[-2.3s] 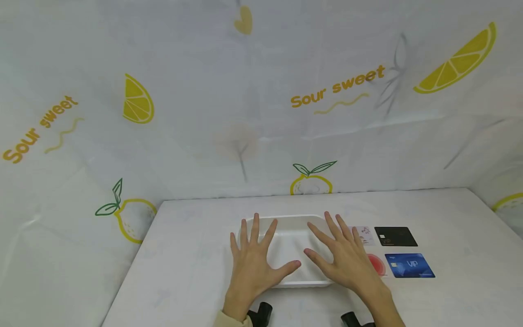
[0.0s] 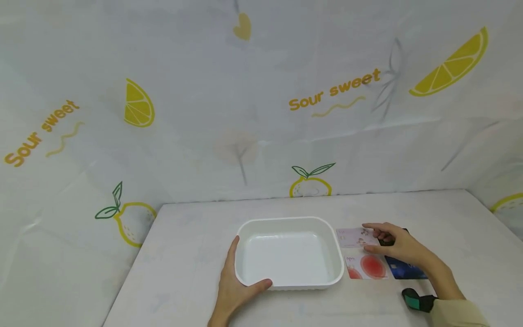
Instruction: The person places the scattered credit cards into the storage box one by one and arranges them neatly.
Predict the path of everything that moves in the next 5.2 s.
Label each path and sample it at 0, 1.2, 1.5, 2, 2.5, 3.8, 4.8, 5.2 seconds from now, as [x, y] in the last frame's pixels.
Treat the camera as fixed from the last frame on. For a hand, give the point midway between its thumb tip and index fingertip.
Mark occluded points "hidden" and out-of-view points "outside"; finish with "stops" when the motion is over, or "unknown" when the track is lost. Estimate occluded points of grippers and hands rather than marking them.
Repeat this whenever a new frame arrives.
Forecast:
pale pink floral card: [356, 238] [356, 234] [356, 233] [355, 235] [355, 233] [347, 218] [328, 218] [322, 218]
right hand: [371, 240] [369, 239] [368, 239] [367, 239] [366, 241] [359, 231] [342, 230] [335, 230]

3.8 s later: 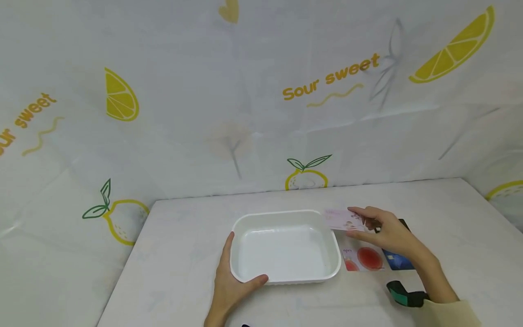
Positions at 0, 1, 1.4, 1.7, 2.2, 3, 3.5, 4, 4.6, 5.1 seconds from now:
pale pink floral card: [346, 220] [328, 220] [322, 221] [318, 220] [310, 221] [291, 227] [283, 230] [273, 236] [262, 238] [261, 239]
right hand: [357, 224] [339, 224] [332, 224] [328, 224] [320, 226] [302, 230] [293, 233] [283, 239] [271, 241] [272, 241]

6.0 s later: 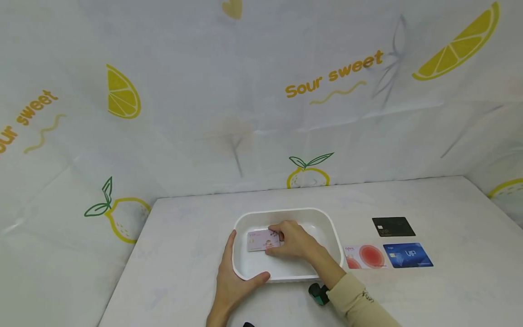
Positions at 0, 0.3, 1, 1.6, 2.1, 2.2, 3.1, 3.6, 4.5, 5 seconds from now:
right hand: [274, 242] [274, 241] [275, 242] [275, 241] [276, 242] [276, 242] [273, 242] [272, 247] [293, 254] [309, 254]

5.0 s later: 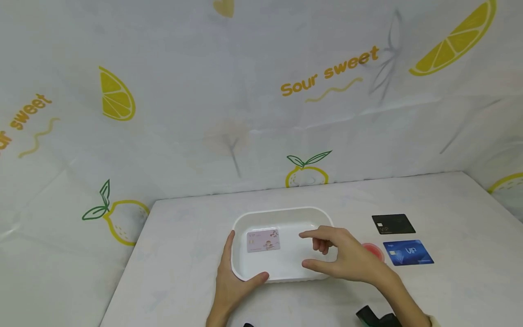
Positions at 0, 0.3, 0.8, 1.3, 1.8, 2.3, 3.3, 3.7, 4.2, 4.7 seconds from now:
card with red circles: [373, 251] [373, 251] [373, 251] [373, 251] [373, 251] [373, 251] [364, 254] [365, 255] [363, 255] [363, 251]
right hand: [307, 254] [319, 256] [344, 255] [361, 259] [377, 260] [382, 258] [382, 257] stops

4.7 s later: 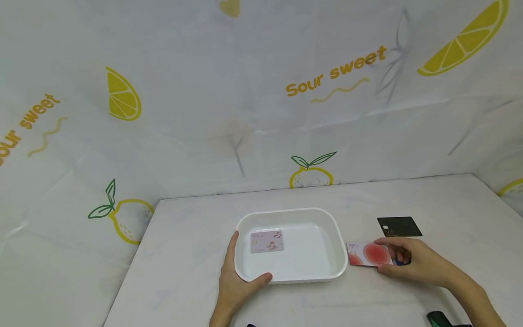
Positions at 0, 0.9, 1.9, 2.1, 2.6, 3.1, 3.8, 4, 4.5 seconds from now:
card with red circles: [369, 254] [370, 243] [359, 238] [355, 237] [343, 236] [331, 235] [316, 236] [312, 237] [307, 239]
right hand: [383, 259] [387, 248] [375, 243] [371, 244] [358, 242] [345, 240] [329, 240] [324, 242] [319, 242]

